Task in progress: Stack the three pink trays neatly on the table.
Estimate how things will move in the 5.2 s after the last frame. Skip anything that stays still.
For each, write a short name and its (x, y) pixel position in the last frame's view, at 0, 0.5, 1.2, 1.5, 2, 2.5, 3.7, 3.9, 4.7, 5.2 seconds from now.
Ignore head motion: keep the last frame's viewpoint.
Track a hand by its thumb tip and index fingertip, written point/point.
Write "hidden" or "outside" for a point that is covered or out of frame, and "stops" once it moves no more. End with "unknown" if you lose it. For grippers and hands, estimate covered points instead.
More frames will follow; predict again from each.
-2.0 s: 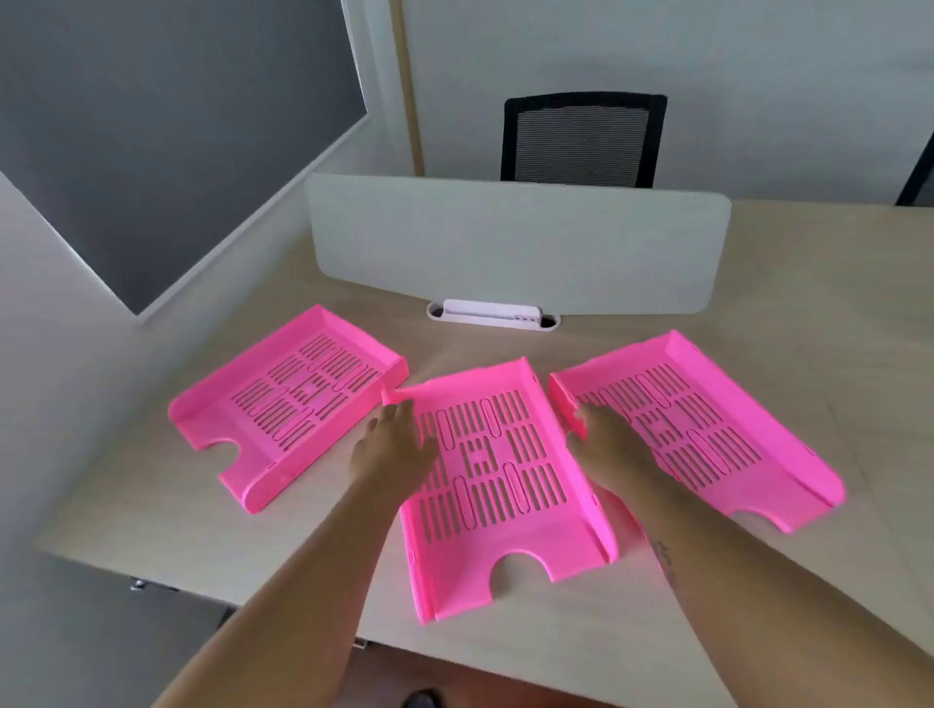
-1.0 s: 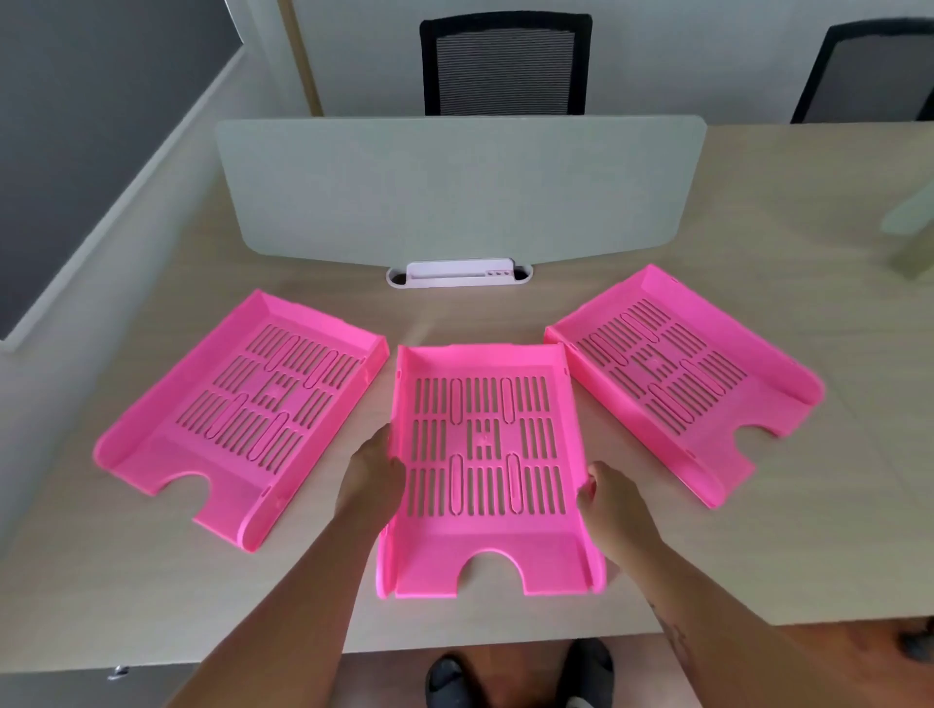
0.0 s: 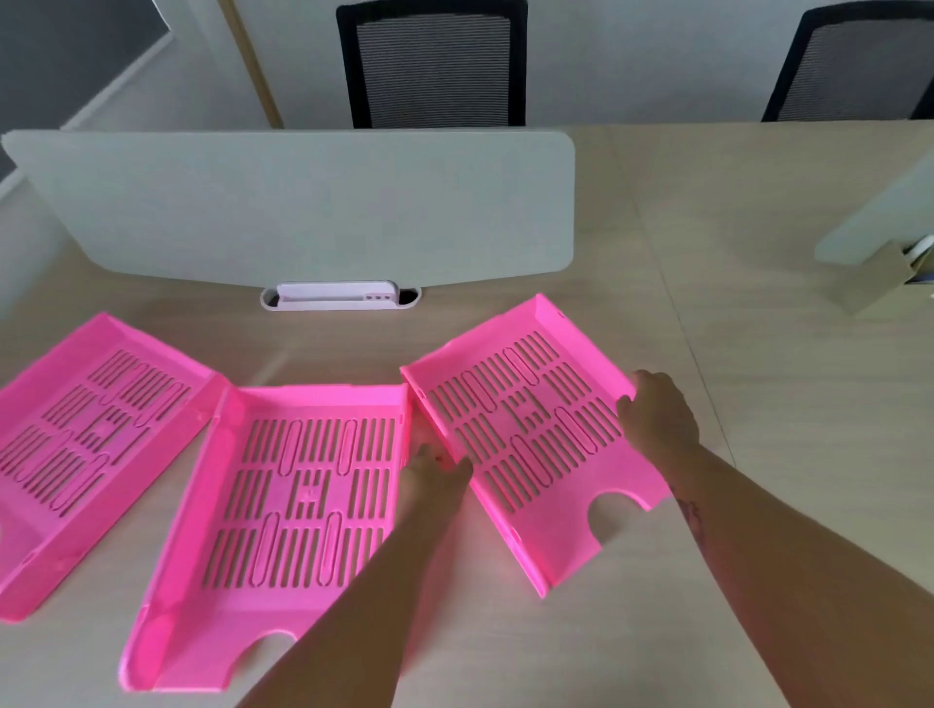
pink plastic letter tray: (537, 431) (553, 417) (298, 508) (296, 509) (285, 514) (292, 507) (304, 472) (319, 462) (324, 453) (324, 453)
left hand: (462, 467)/(452, 457) (451, 424)/(447, 426) (155, 503)/(165, 494) (148, 518)/(166, 514) (132, 516)/(149, 504) (137, 533)/(187, 559) (140, 532)/(182, 562) (159, 531)/(210, 551) (32, 450)/(48, 468) outside
right hand: (630, 394)/(634, 387) (671, 409)/(672, 411) (408, 532)/(407, 544) (391, 539)/(394, 549) (373, 542)/(376, 553) (376, 547)/(354, 574) (374, 567)/(398, 544) (398, 542)/(415, 525) (220, 449)/(226, 439) (93, 483)/(128, 469)

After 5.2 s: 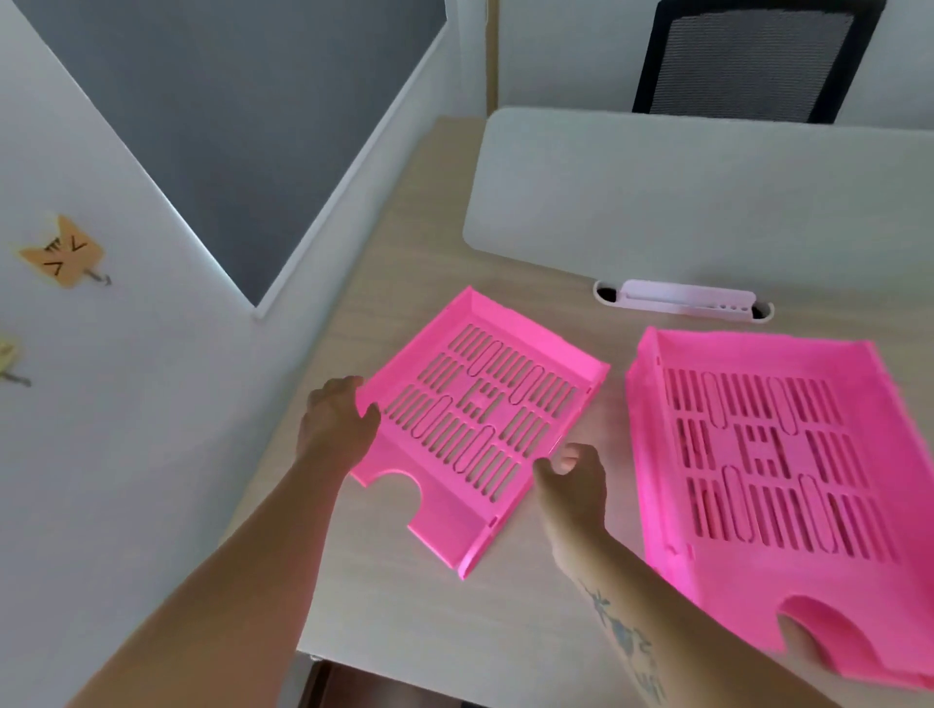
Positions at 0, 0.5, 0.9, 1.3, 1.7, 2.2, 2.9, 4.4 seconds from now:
pink plastic letter tray: (773, 482) (773, 482) (773, 482) (773, 482) (773, 482) (773, 482) (773, 482) (773, 462)
pink plastic letter tray: (470, 418) (453, 418) (545, 347) (847, 417) (841, 480) (852, 472) (840, 469) (833, 439)
left hand: (367, 404)/(356, 382) (333, 416)/(340, 419) (383, 377)/(391, 371) (670, 457)/(702, 462) (698, 539)/(709, 537) (716, 531)/(724, 530) (739, 539)/(737, 552) (703, 527)/(702, 519)
right hand: (542, 461)/(558, 451) (529, 456)/(534, 458) (671, 366)/(668, 358) outside outside outside outside outside

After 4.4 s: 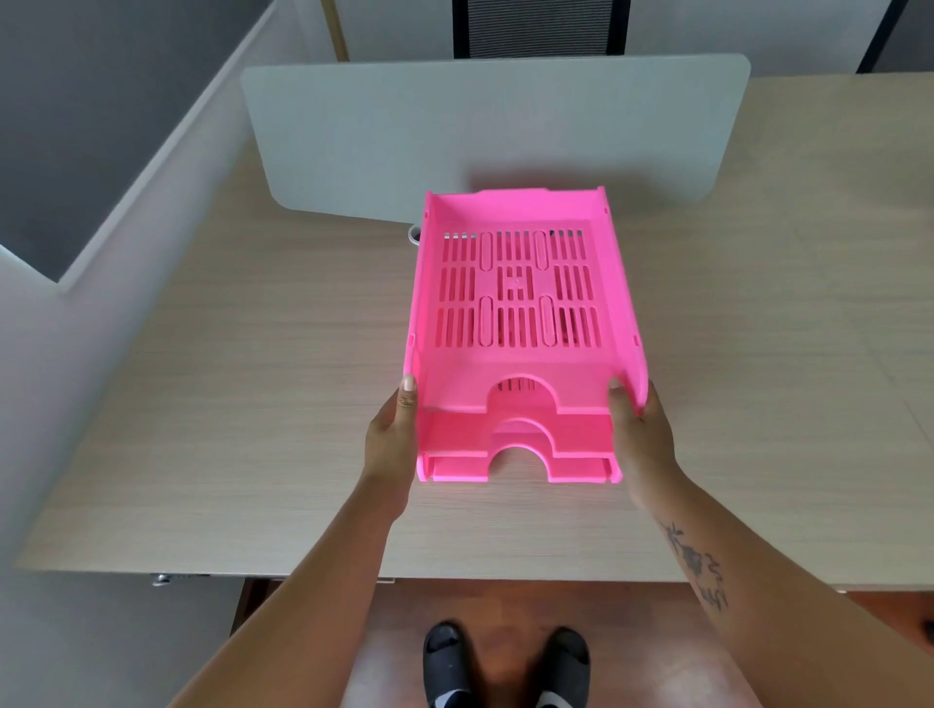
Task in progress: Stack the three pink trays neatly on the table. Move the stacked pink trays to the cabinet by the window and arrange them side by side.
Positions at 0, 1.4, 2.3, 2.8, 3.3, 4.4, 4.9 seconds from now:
pink plastic letter tray: (517, 365) (511, 365) (188, 617) hidden hidden hidden hidden
pink plastic letter tray: (517, 339) (511, 326) (98, 580) hidden hidden hidden hidden
pink plastic letter tray: (518, 301) (511, 279) outside hidden hidden hidden hidden
left hand: (407, 377)/(435, 382) (407, 338)/(422, 341) unknown
right hand: (610, 380)/(606, 372) (600, 340)/(594, 344) (332, 604)/(320, 508) unknown

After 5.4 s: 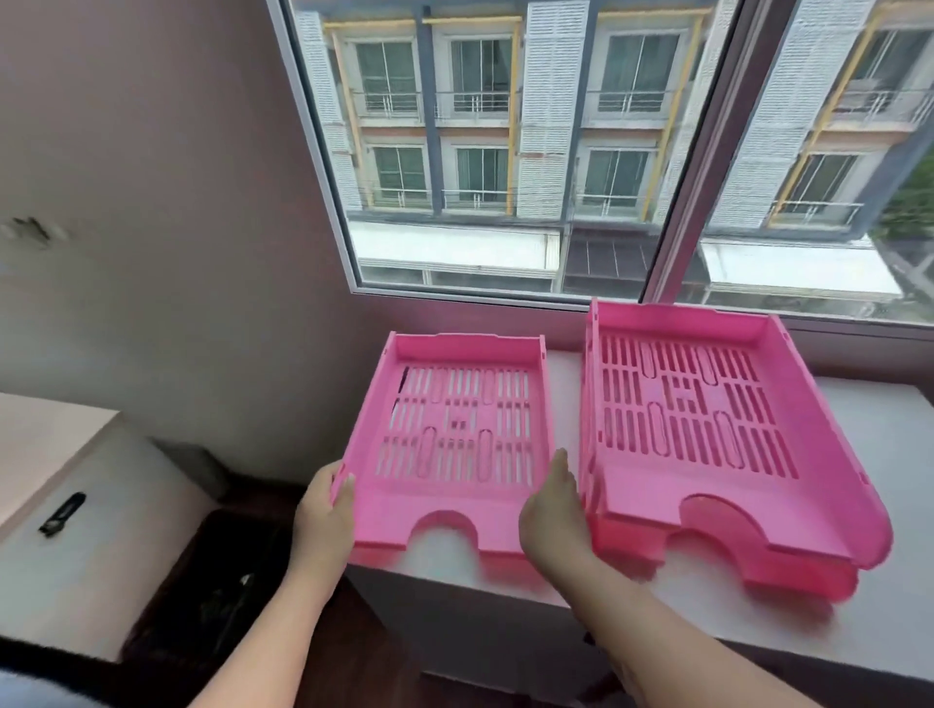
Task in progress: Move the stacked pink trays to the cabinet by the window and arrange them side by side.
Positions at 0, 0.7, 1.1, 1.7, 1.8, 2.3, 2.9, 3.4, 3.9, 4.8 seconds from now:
pink plastic letter tray: (686, 464) (686, 464) (686, 464) (686, 464) (686, 464) (680, 458) (679, 447) (677, 438) stops
pink plastic letter tray: (698, 426) (698, 426) (721, 402) outside outside outside (901, 472) (893, 464) stops
pink plastic letter tray: (455, 441) (439, 442) (439, 442) (439, 442) (439, 442) (439, 442) (439, 442) (439, 442) (439, 442) (490, 416)
left hand: (349, 480)/(355, 468) (594, 396)/(561, 367) (616, 417)/(620, 437) (919, 542)/(886, 540) (933, 555)/(870, 517) (799, 580)/(742, 520) (835, 572)/(752, 498) (831, 551)/(755, 486) (575, 469)/(551, 444) (552, 469)/(535, 432)
right hand: (552, 503)/(571, 445) (797, 415)/(798, 407) (903, 478)/(861, 453) outside outside outside (916, 547)/(888, 497) (893, 503)/(876, 464) (688, 456)/(683, 416) (636, 486)/(645, 446)

